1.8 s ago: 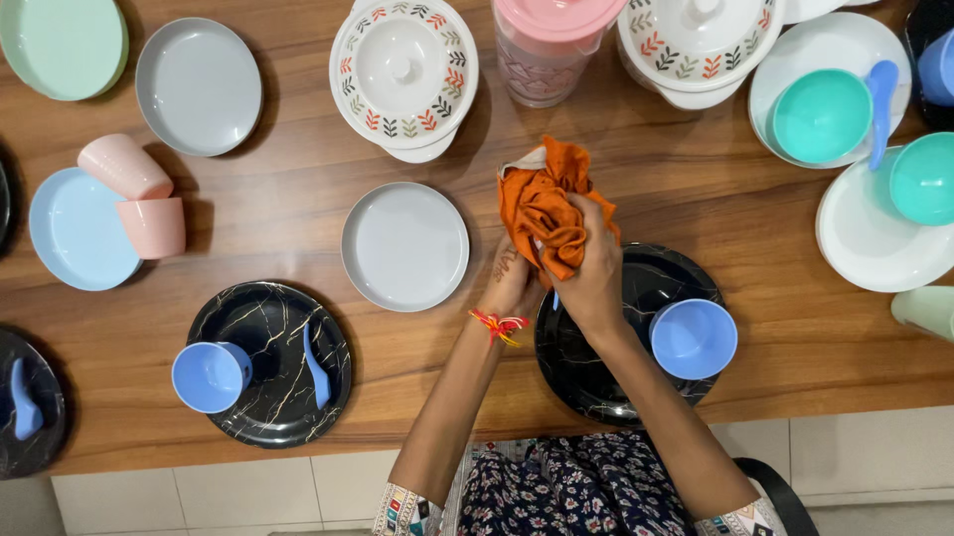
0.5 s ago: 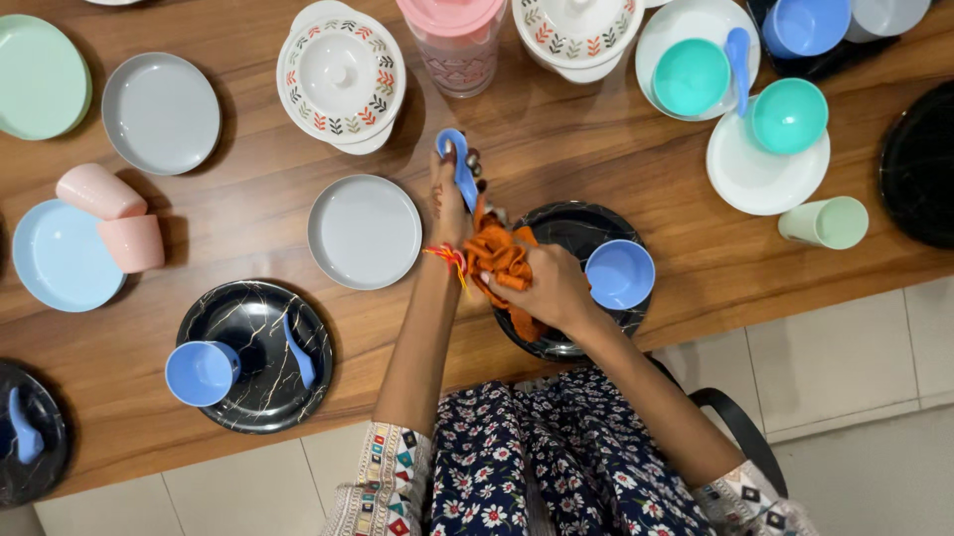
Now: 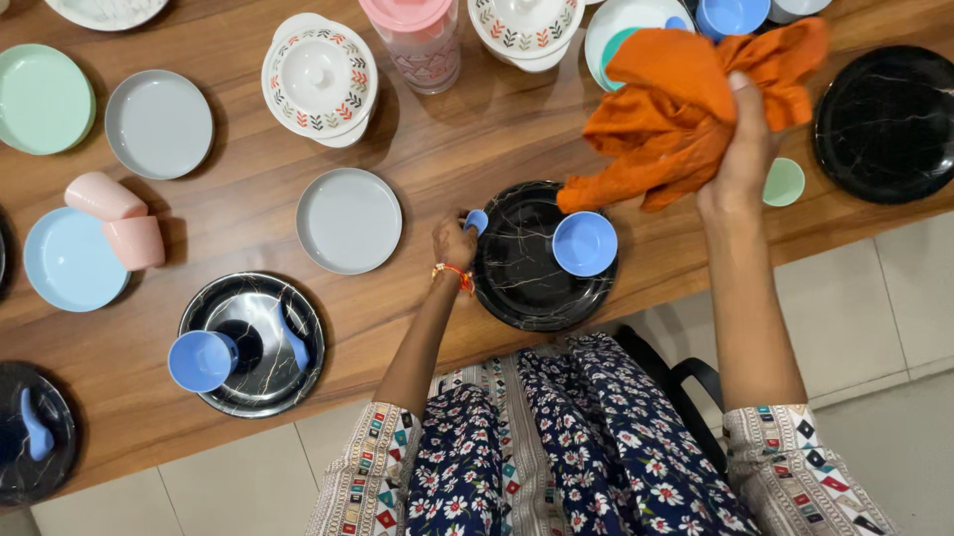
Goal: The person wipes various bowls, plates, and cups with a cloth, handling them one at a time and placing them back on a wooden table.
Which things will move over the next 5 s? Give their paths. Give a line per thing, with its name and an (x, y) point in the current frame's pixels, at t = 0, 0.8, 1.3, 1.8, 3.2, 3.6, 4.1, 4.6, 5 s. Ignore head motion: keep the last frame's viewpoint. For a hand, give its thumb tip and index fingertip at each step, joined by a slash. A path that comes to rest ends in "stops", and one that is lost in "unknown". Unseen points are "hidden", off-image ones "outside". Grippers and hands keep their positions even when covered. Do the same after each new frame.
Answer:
orange cloth: (686, 112) (731, 140) (724, 138) (721, 147) (706, 150) (673, 223) (596, 278) (609, 281) (679, 289)
blue plastic spoon: (474, 222) (503, 276) (505, 277) (500, 280) (511, 255) (496, 248) (453, 231) (529, 239) (573, 232)
blue plastic bowl: (584, 244) (584, 244) (584, 244) (584, 244) (584, 244) (584, 244) (542, 258) (512, 266) (515, 268)
left hand: (474, 225)/(470, 213) (491, 255)/(467, 231) (495, 260)/(468, 232) (490, 261)/(465, 229) (524, 279)/(483, 251) (493, 274)/(482, 266) (453, 261)/(446, 257) (516, 260)/(508, 235) (552, 224)/(557, 215)
right hand: (741, 82)/(740, 64) (794, 107)/(804, 87) (784, 109)/(798, 88) (781, 115)/(796, 93) (764, 122)/(771, 101) (672, 191)/(677, 172) (566, 267)/(573, 227) (599, 244)/(598, 229) (665, 271)/(671, 253)

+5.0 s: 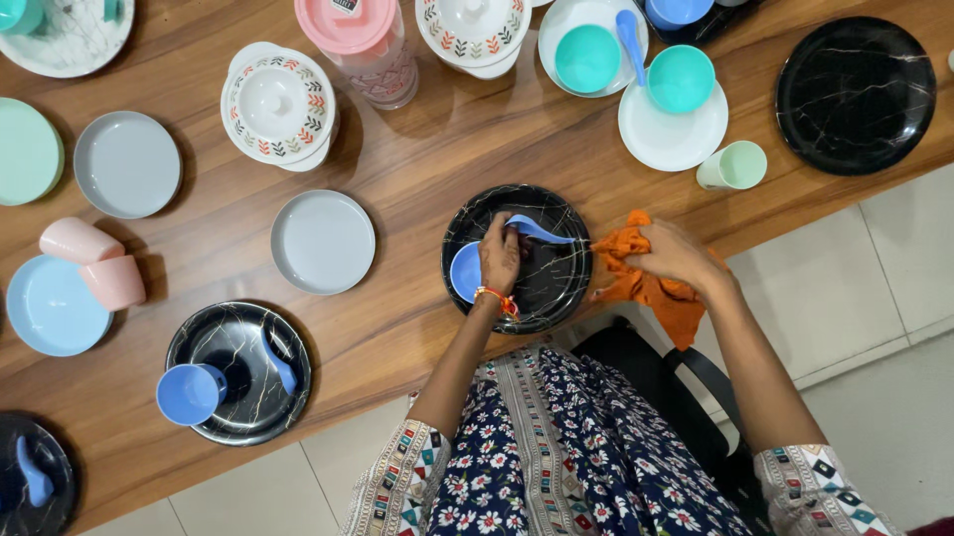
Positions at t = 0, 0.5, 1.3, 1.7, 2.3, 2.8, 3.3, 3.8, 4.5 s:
orange cloth: (644, 275) (531, 199) (452, 177) (425, 209) (428, 216) (423, 215) (427, 219) (414, 229) (401, 228)
blue plastic spoon: (537, 231) (566, 227) (604, 217) (566, 225) (559, 224) (553, 230) (548, 230) (549, 225) (560, 216)
left hand: (515, 225)/(519, 217) (546, 214)/(560, 213) (450, 165)/(450, 162) (422, 200)/(422, 197) (424, 207)/(422, 203) (418, 207)/(417, 204) (422, 211)/(421, 208) (410, 222)/(412, 219) (407, 220)/(341, 195)
right hand: (628, 260)/(633, 241) (572, 182)/(561, 175) (605, 189)/(602, 177) (584, 241)/(578, 250) (577, 237)/(590, 229) (569, 245)/(593, 226) (552, 247)/(570, 229) (553, 239)/(569, 228) (397, 215)/(391, 209)

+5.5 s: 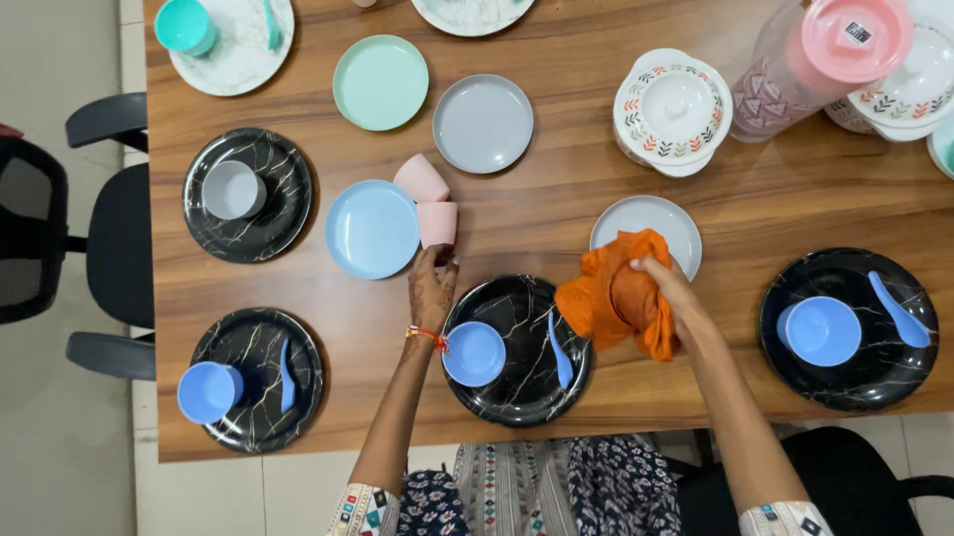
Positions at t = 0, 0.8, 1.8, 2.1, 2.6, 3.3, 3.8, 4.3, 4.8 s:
orange cloth: (619, 293) (752, 225) (605, 176) (659, 220) (605, 243) (597, 217) (602, 241) (621, 238) (623, 207)
small gray plate: (645, 241) (629, 186) (551, 126) (590, 101) (565, 181) (566, 139) (545, 121) (564, 123) (562, 88)
small gray plate: (483, 124) (483, 124) (483, 124) (483, 124) (483, 124) (483, 124) (483, 124) (483, 124) (491, 92)
left hand: (457, 263)/(453, 245) (611, 248)/(626, 236) (554, 204)/(569, 177) (539, 180)/(546, 176) (513, 208)/(521, 207) (517, 194)/(525, 174) (490, 181)/(494, 164) (517, 187)/(508, 165) (491, 138)/(497, 128)
right hand: (638, 261)/(631, 244) (789, 230)/(811, 215) (590, 201)/(595, 168) (645, 180)/(644, 171) (612, 247)/(604, 227) (585, 220)/(585, 191) (581, 253)/(563, 228) (602, 230)/(593, 210) (617, 196)/(609, 162)

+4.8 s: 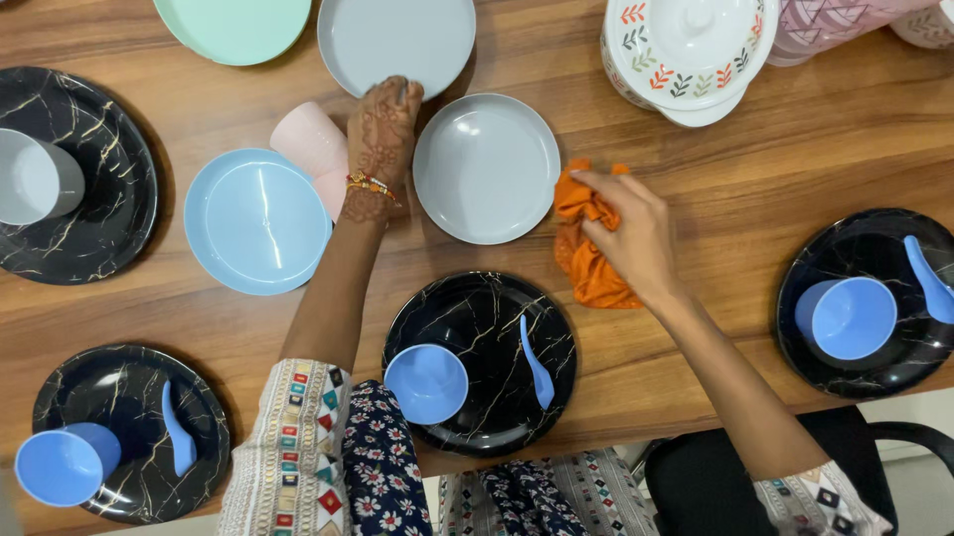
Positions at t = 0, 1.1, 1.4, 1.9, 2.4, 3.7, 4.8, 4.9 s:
orange cloth: (596, 241) (487, 152) (592, 186) (557, 228) (545, 162) (494, 257) (657, 255) (626, 256)
small gray plate: (396, 30) (418, 201) (466, 207) (451, 168) (490, 196) (437, 107) (456, 24) (443, 32)
left hand: (405, 105)/(412, 88) (406, 177)/(400, 176) (418, 218)/(414, 214) (340, 157)/(374, 123) (416, 184)/(424, 129) (375, 121)/(364, 82) (407, 56)/(358, 20) (400, 72)/(375, 49)
right hand: (587, 221)/(578, 173) (488, 171)/(476, 105) (554, 197)/(542, 136) (536, 215)/(557, 177) (532, 140)/(554, 110) (485, 238)/(463, 215) (644, 233)/(643, 158) (601, 252)/(578, 182)

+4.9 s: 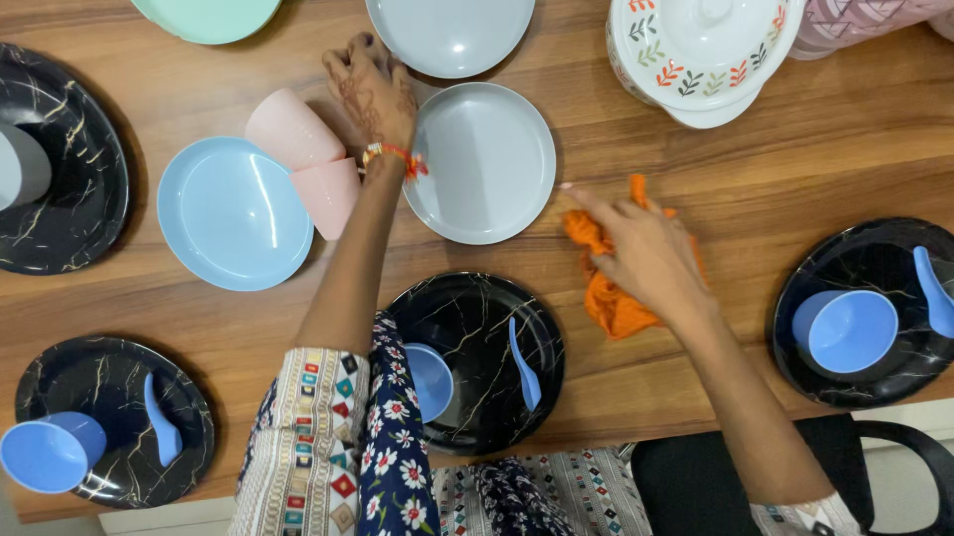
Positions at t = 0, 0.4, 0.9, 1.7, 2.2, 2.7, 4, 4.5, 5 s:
orange cloth: (623, 265) (595, 253) (585, 240) (584, 176) (417, 334) (493, 513) outside outside outside
pink plastic cup: (294, 131) (294, 131) (263, 140) (290, 167) (277, 462) outside outside outside outside
left hand: (394, 65)/(367, 40) (391, 111)/(391, 96) (338, 152)/(318, 125) (276, 139)/(282, 147) (284, 348)/(355, 350) (409, 440)/(453, 390) outside/(234, 535) (151, 522)/(217, 470) (145, 520)/(157, 450)
right hand: (597, 260)/(575, 187) (560, 246)/(537, 191) (552, 233)/(540, 165) (576, 165)/(636, 103) (419, 372)/(411, 276) outside/(493, 458) outside outside outside/(90, 532)

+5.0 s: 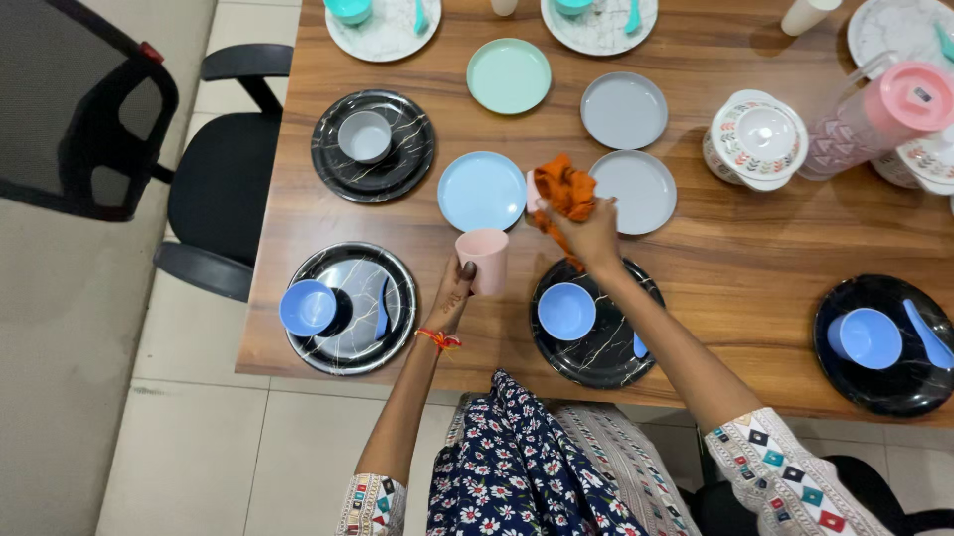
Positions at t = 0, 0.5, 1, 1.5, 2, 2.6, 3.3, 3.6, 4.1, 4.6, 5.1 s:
orange cloth: (565, 194) (619, 222) (647, 238) (666, 238) (690, 271) (681, 191) (663, 217) (780, 191) (690, 243) (736, 261) (807, 314)
pink plastic cup: (483, 259) (474, 312) (488, 316) (485, 326) stops
pink plastic cup: (535, 191) (535, 191) (535, 191) (535, 191) (535, 191) (573, 182) (645, 166) (663, 195) (672, 195) (704, 219) hidden
left hand: (480, 274)/(473, 255) (481, 328)/(463, 290) (502, 342)/(474, 292) (473, 267)/(452, 245) (545, 192)/(547, 160) (634, 185)/(637, 182) (648, 136)/(668, 157) (703, 221)/(670, 172) (679, 246)/(700, 197) (707, 261)/(744, 230) (745, 323)/(751, 281)
right hand: (540, 205)/(555, 197) (596, 221)/(607, 207) (624, 235)/(635, 224) (646, 235)/(661, 219) (669, 271)/(678, 264) (614, 229)/(666, 178) (637, 241)/(667, 194) (782, 197)/(789, 177) (696, 279)/(709, 230) (701, 281)/(700, 251) (788, 342)/(807, 314)

